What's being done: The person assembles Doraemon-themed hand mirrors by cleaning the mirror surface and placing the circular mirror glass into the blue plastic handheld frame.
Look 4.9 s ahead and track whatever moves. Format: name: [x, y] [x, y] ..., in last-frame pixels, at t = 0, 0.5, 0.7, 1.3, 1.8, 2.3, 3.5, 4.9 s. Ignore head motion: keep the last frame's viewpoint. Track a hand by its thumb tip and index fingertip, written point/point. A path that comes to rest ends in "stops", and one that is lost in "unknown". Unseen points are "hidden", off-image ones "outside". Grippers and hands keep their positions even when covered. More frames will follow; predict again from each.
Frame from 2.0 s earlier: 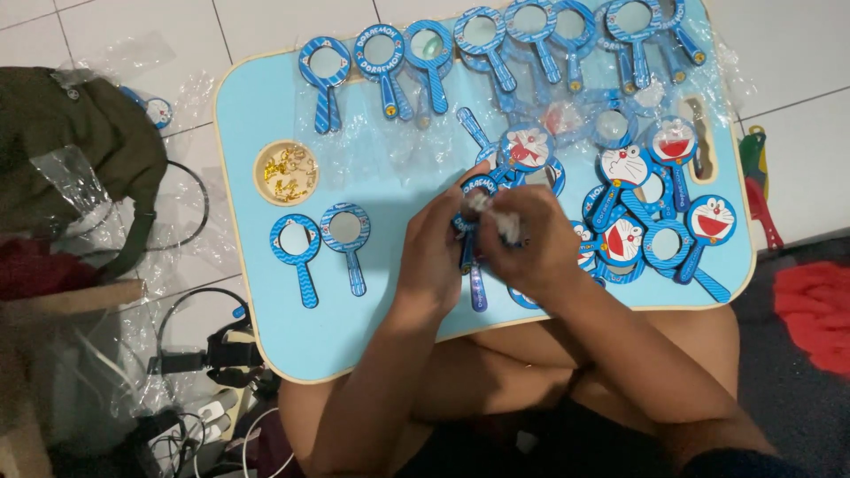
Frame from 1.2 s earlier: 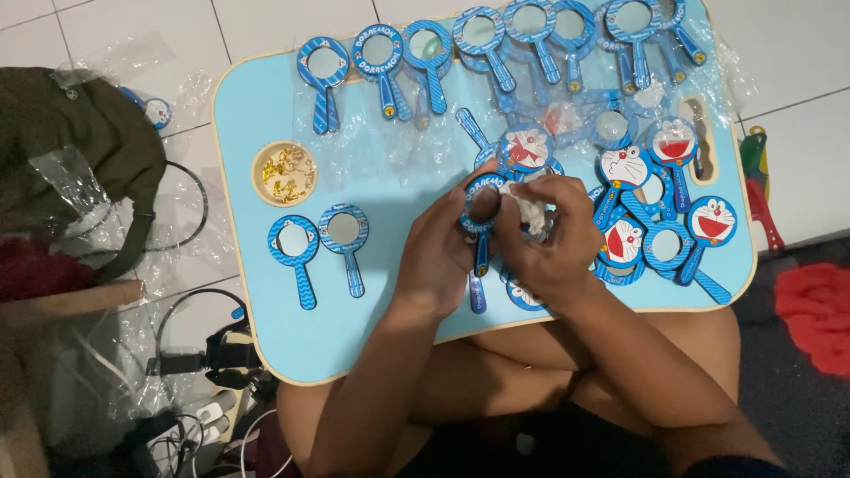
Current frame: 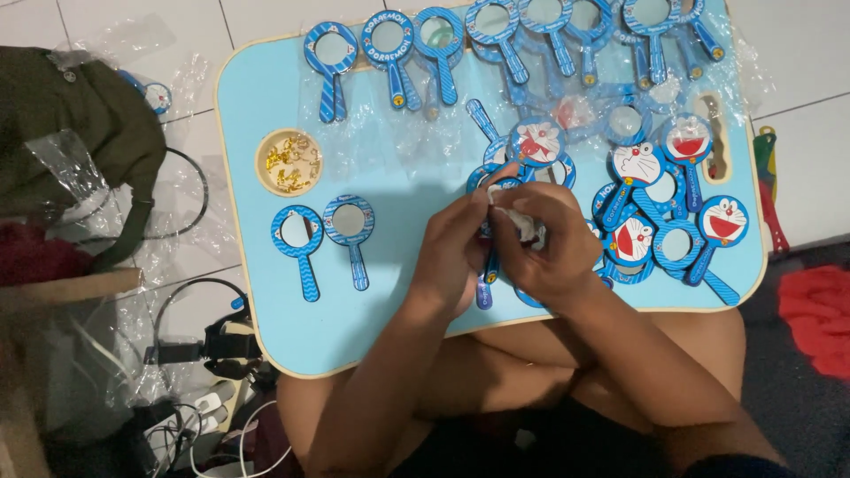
blue hand mirror with DORAEMON lettering: [497, 212] [478, 206] [478, 207] [486, 207] [459, 197] [476, 198] [449, 195] [455, 196]
crumpled white tissue: [519, 219] [502, 231] [523, 218] [485, 230] [526, 225] [504, 213] [549, 212] [479, 258]
left hand: [479, 188]/[510, 167] [447, 174]/[476, 195] [453, 182]/[482, 162] [462, 186]/[489, 159] [410, 166]/[465, 169] [441, 166]/[478, 179] [408, 163]/[454, 168] [414, 171]/[460, 167]
right hand: [493, 201]/[515, 195] [490, 220]/[485, 214] [509, 199]/[515, 190] [481, 230]/[485, 226] [506, 210]/[560, 177] [489, 197]/[498, 192] [520, 193]/[565, 180] [457, 260]/[467, 261]

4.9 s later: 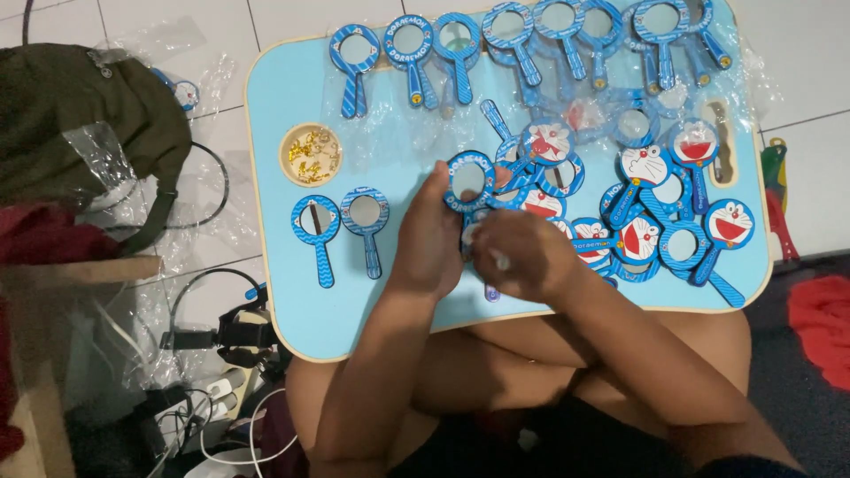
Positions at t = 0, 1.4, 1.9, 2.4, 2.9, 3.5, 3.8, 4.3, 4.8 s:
blue hand mirror with DORAEMON lettering: [469, 193] [474, 208] [482, 213] [492, 210] [491, 218] [470, 210] [438, 199] [465, 210] [488, 225]
crumpled white tissue: [491, 252] [524, 225] [519, 218] [501, 234] [532, 211] [496, 240] [474, 256] [467, 257] [512, 230]
left hand: [431, 168]/[475, 165] [453, 171]/[488, 151] [466, 177]/[499, 158] [475, 186]/[507, 164] [472, 183]/[504, 165] [441, 170]/[471, 153] [390, 162]/[425, 142] [430, 171]/[467, 160] [480, 186]/[499, 189]
right hand: [470, 253]/[479, 255] [500, 211]/[529, 203] [496, 192]/[514, 187] [475, 229]/[501, 223] [507, 193]/[538, 181] [474, 232]/[492, 212] [467, 265]/[469, 262] [470, 264]/[468, 268] [492, 227]/[509, 216]

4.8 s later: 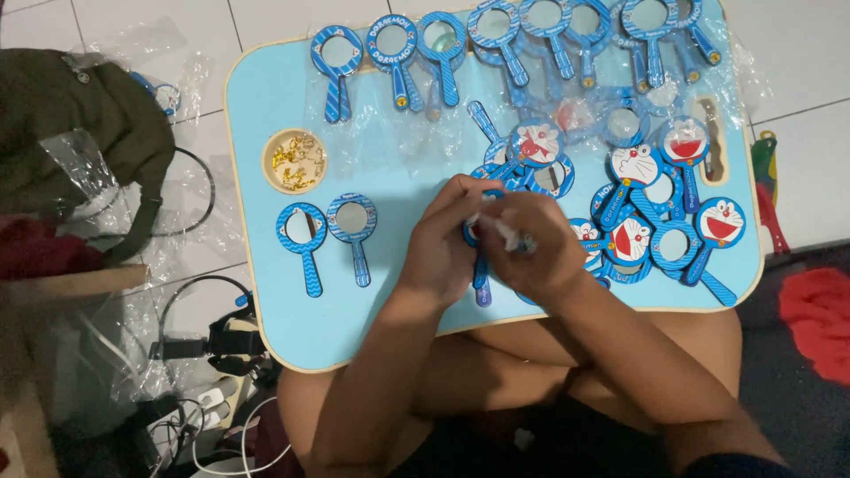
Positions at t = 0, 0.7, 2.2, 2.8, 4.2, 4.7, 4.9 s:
blue hand mirror with DORAEMON lettering: [481, 226] [471, 220] [359, 198] [354, 217] [354, 215] [355, 225] [355, 225]
crumpled white tissue: [505, 231] [506, 222] [527, 198] [528, 202] [535, 199] [597, 175] [606, 174]
left hand: [471, 186]/[492, 188] [449, 180]/[466, 173] [392, 185]/[337, 190] [372, 227]/[333, 182] [380, 215]/[336, 192] [532, 228]/[488, 176] [523, 191]/[488, 162]
right hand: [484, 227]/[502, 217] [480, 209]/[500, 202] [504, 185]/[541, 168] [502, 187]/[537, 167] [515, 180]/[549, 162] [578, 154]/[637, 139] [588, 151]/[642, 137]

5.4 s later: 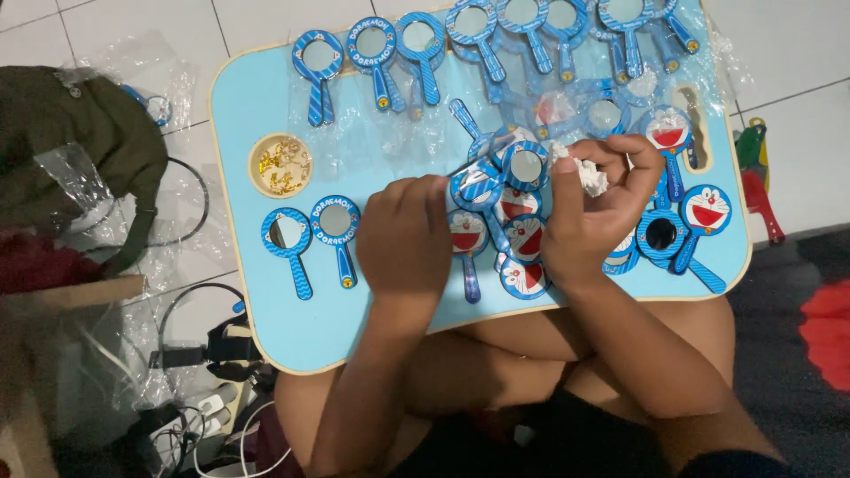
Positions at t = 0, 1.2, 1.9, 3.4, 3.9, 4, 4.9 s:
blue patterned Doraemon hand mirror: [497, 149] [467, 210] [464, 218] [455, 219] [465, 216] [463, 216] [440, 214]
crumpled white tissue: [584, 174] [504, 220] [497, 230] [477, 236] [479, 239] [482, 236] [469, 245]
left hand: [449, 185]/[435, 186] [429, 188]/[488, 172] [433, 194]/[476, 162] [418, 185]/[471, 160] [431, 187]/[476, 158] [431, 185]/[474, 154] [397, 181]/[451, 151]
right hand: [563, 152]/[615, 138] [479, 201]/[488, 192] [476, 217]/[480, 203] [458, 229]/[467, 217] [456, 237]/[472, 223] [465, 228]/[480, 221] [450, 239]/[466, 223]

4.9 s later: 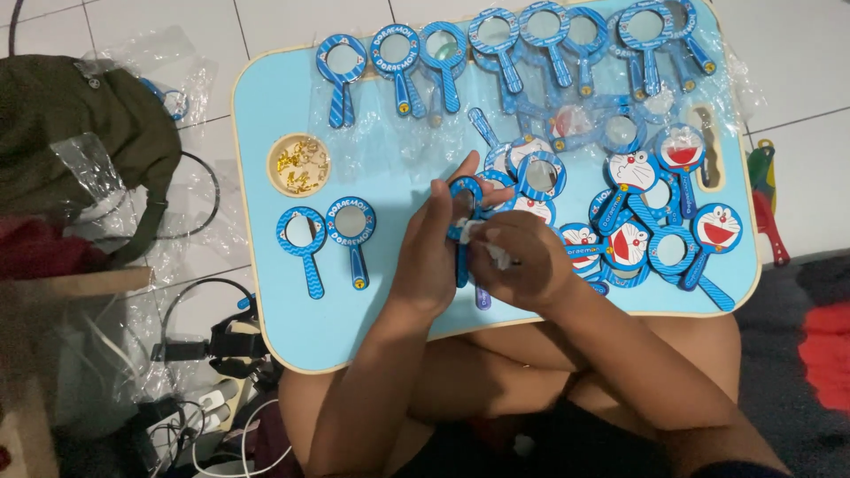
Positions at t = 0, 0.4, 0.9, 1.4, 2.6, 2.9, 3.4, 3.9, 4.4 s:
blue patterned Doraemon hand mirror: [464, 216] [487, 220] [470, 223] [484, 218] [483, 215] [480, 221] [480, 225] [478, 221] [482, 211]
crumpled white tissue: [489, 248] [522, 228] [497, 247] [512, 228] [500, 256] [515, 240] [514, 246] [531, 222] [487, 242]
left hand: [425, 182]/[474, 155] [469, 200]/[503, 177] [433, 186]/[491, 170] [457, 184]/[494, 159] [457, 194]/[486, 164] [452, 191]/[491, 160] [447, 203]/[498, 165] [450, 193]/[491, 151] [447, 183]/[498, 157]
right hand: [469, 241]/[488, 226] [500, 210]/[518, 200] [482, 239]/[492, 223] [491, 214]/[509, 198] [479, 248]/[491, 231] [496, 239]/[522, 219] [502, 247]/[510, 235] [511, 207]/[528, 195] [478, 243]/[479, 248]

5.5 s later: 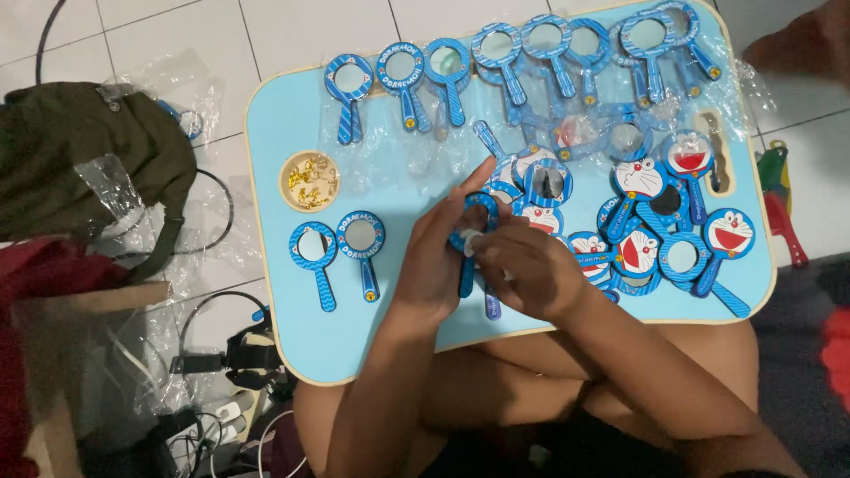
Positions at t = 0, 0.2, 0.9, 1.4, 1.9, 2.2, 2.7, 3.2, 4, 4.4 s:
blue patterned Doraemon hand mirror: [474, 230] [455, 222] [457, 231] [477, 226] [496, 224] [493, 222] [499, 227] [496, 228] [484, 228] [499, 225]
crumpled white tissue: [475, 243] [456, 282] [511, 261] [495, 260] [516, 248] [488, 241] [492, 244] [500, 238] [537, 231] [520, 255]
left hand: [450, 191]/[478, 167] [423, 180]/[461, 153] [465, 193]/[472, 181] [447, 188]/[493, 190] [474, 206]/[503, 196] [453, 200]/[503, 185] [464, 205]/[511, 190] [455, 206]/[507, 191] [439, 203]/[492, 179] [482, 201]/[515, 184]
right hand: [478, 260]/[479, 251] [477, 316]/[460, 301] [489, 257]/[509, 256] [472, 250]/[475, 256] [491, 233]/[511, 231] [482, 257]/[489, 260] [481, 257]/[494, 260] [484, 255]/[496, 248] [513, 204]/[533, 202] [495, 237]/[505, 234]

